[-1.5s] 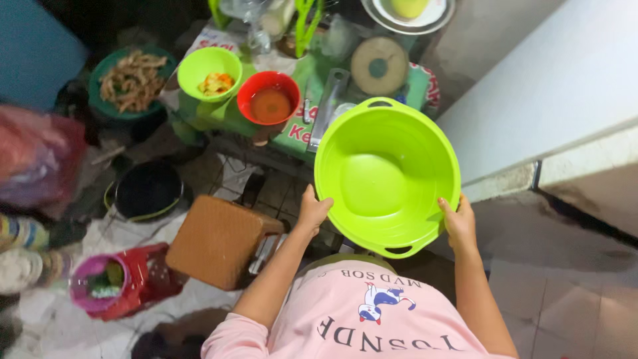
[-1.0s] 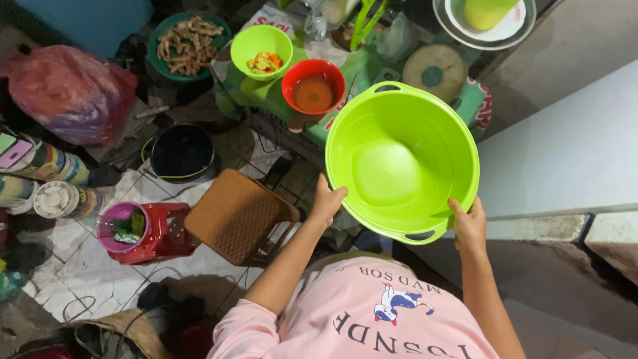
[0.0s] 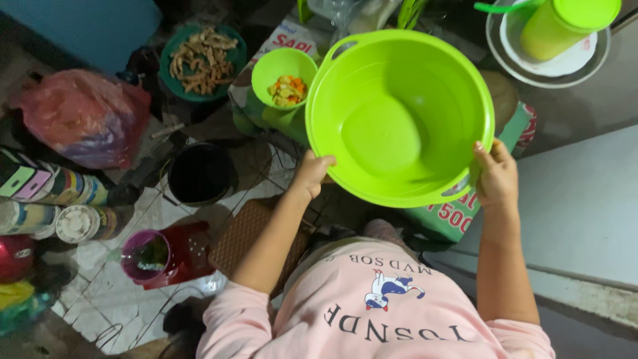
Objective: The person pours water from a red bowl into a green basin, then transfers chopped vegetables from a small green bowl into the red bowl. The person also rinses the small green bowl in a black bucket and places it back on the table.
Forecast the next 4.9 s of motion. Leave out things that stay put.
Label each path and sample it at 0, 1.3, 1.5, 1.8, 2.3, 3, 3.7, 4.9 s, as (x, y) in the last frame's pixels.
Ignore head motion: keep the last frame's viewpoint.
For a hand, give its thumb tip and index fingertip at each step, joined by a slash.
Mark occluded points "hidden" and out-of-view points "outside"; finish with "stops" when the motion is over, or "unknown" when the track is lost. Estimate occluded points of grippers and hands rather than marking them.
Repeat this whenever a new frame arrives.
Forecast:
large green basin: (399, 119) (395, 105) (397, 105) (397, 105) (395, 103) (398, 106) (362, 91) (240, 68)
left hand: (334, 158)/(338, 152) (342, 159)/(345, 149) (342, 157)/(345, 150) (343, 157)/(346, 148) (341, 157)/(344, 148) (344, 156)/(346, 150) (312, 152)/(305, 142) (237, 143)/(199, 133)
right hand: (480, 145)/(476, 139) (467, 134)/(479, 111) (470, 134)/(483, 111) (471, 138)/(486, 116) (470, 137)/(484, 114) (472, 136)/(487, 112) (471, 110)/(460, 95) (395, 134)/(391, 129)

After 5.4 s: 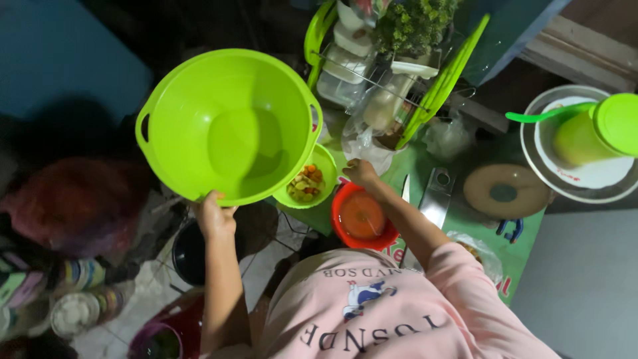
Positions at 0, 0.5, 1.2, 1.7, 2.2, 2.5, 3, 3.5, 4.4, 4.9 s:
large green basin: (229, 128) (240, 126) (249, 116) (285, 135) (290, 141) (291, 141) (301, 137) (298, 128) (310, 144) (313, 144)
small green bowl of chopped vegetables: (309, 179) (319, 181) (357, 148) (413, 161) (448, 162) (445, 160) (450, 162) (451, 156) stops
left hand: (222, 196)/(194, 187) (222, 190)/(205, 174) (233, 178)/(227, 163) (265, 184)/(251, 171) (276, 183)/(269, 170) (275, 179)/(276, 177) (273, 175)/(248, 156) (322, 192)/(327, 166) (323, 200)/(338, 186) (324, 199)/(340, 186)
right hand: (342, 169)/(348, 162) (336, 167)/(338, 163) (385, 168)/(387, 166) (435, 189)/(437, 187) (455, 194)/(456, 193) (451, 189)/(453, 187) (452, 191)/(451, 191) (476, 209)/(473, 204) (452, 198)/(447, 193) (423, 205)/(420, 203)

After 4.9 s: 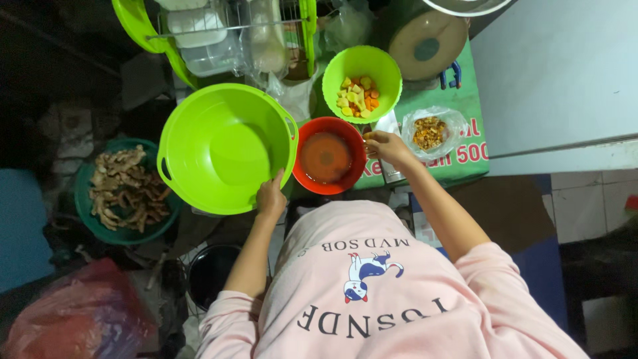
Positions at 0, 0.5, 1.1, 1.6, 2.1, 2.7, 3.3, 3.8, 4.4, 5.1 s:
large green basin: (227, 149) (226, 148) (232, 146) (233, 147) (226, 149) (229, 144) (229, 144) (229, 144) (253, 144) (253, 146)
red bowl: (328, 156) (330, 148) (337, 152) (357, 145) (289, 130) (253, 139) (245, 154) (240, 163) (221, 160) (236, 157)
left hand: (276, 190)/(282, 169) (281, 190)/(285, 167) (285, 189)/(288, 165) (283, 190)/(288, 166) (288, 188)/(296, 176) (251, 181)/(236, 171) (261, 185)/(252, 176) (261, 189)/(250, 180) (246, 183)/(240, 178) (258, 181)/(245, 172)
right hand: (368, 139)/(364, 136) (358, 145)/(362, 138) (369, 153)/(372, 145) (396, 148)/(397, 140) (336, 130)/(335, 119) (298, 135)/(297, 126) (288, 131)/(287, 130) (301, 122)/(297, 123) (313, 154)/(307, 149) (295, 132)/(292, 125)

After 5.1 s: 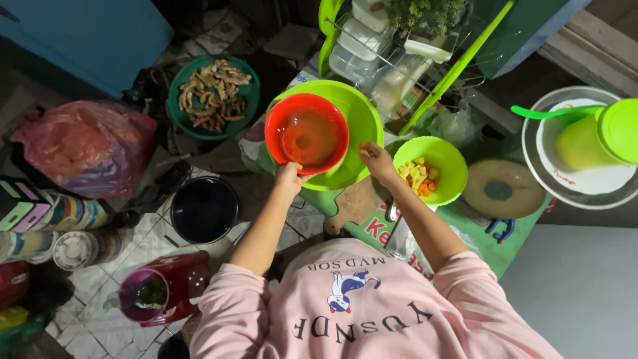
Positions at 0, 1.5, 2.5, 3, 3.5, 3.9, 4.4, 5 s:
red bowl: (306, 134) (316, 141) (327, 140) (342, 137) (340, 143) (337, 140) stops
left hand: (301, 164)/(296, 151) (299, 160)/(287, 140) (310, 156)/(298, 119) (319, 162)/(327, 125) (312, 162)/(329, 133) (310, 161)/(325, 131) (311, 160)/(326, 131) (306, 163)/(321, 132)
right hand: (358, 153)/(358, 147) (348, 156)/(347, 145) (340, 159)/(338, 151) (344, 159)/(342, 159) (345, 155)/(342, 139) (350, 160)/(346, 153) (348, 166)/(344, 151) (347, 164)/(347, 150)

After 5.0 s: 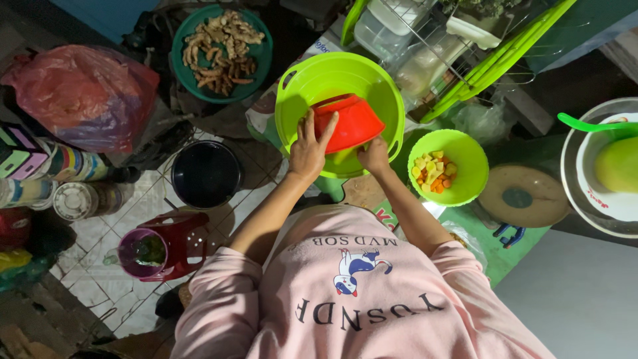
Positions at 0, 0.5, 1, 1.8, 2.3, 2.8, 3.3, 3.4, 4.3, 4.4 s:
red bowl: (346, 123) (330, 115) (327, 115) (262, 124) (200, 137) (179, 141) (180, 135) (184, 139) (199, 156) (199, 156)
left hand: (315, 142)/(336, 112) (309, 141)/(300, 124) (306, 145)/(299, 130) (251, 158)/(244, 144) (168, 167)/(162, 156) (158, 176)/(150, 167) (159, 169)/(158, 167) (162, 173)/(154, 167) (171, 180)/(183, 171) (174, 180)/(186, 172)
right hand: (355, 148)/(358, 133) (358, 131)/(359, 125) (357, 132)/(355, 124) (293, 137)/(292, 125) (231, 142)/(229, 125) (206, 137)/(204, 132) (210, 126)/(205, 119) (212, 130)/(209, 124) (218, 143)/(209, 132) (215, 144)/(207, 131)

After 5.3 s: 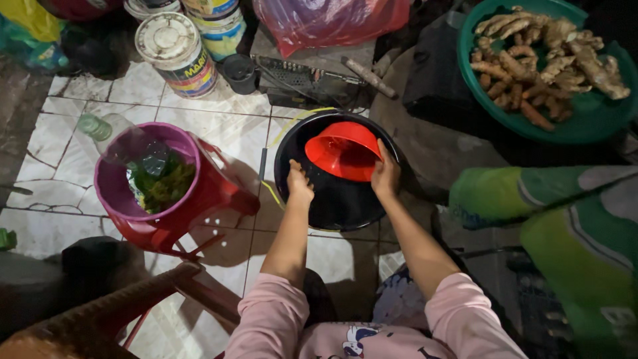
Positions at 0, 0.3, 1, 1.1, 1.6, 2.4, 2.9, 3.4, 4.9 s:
red bowl: (344, 151) (342, 157) (345, 155) (345, 154) (343, 151) (338, 154) (339, 151) (342, 140) (505, 256)
left hand: (291, 158)/(300, 162) (290, 164)/(299, 168) (298, 150)/(304, 152) (297, 149)/(301, 149) (296, 148)/(299, 147) (296, 146)/(293, 151) (303, 145)/(302, 137) (291, 124)/(295, 116) (469, 230)/(465, 190)
right hand: (381, 163)/(380, 139) (377, 164)/(378, 142) (374, 168)/(375, 158) (375, 165)/(375, 156) (375, 165)/(374, 150) (370, 167)/(367, 154) (372, 160)/(372, 144) (385, 154)/(386, 141) (543, 299)/(544, 264)

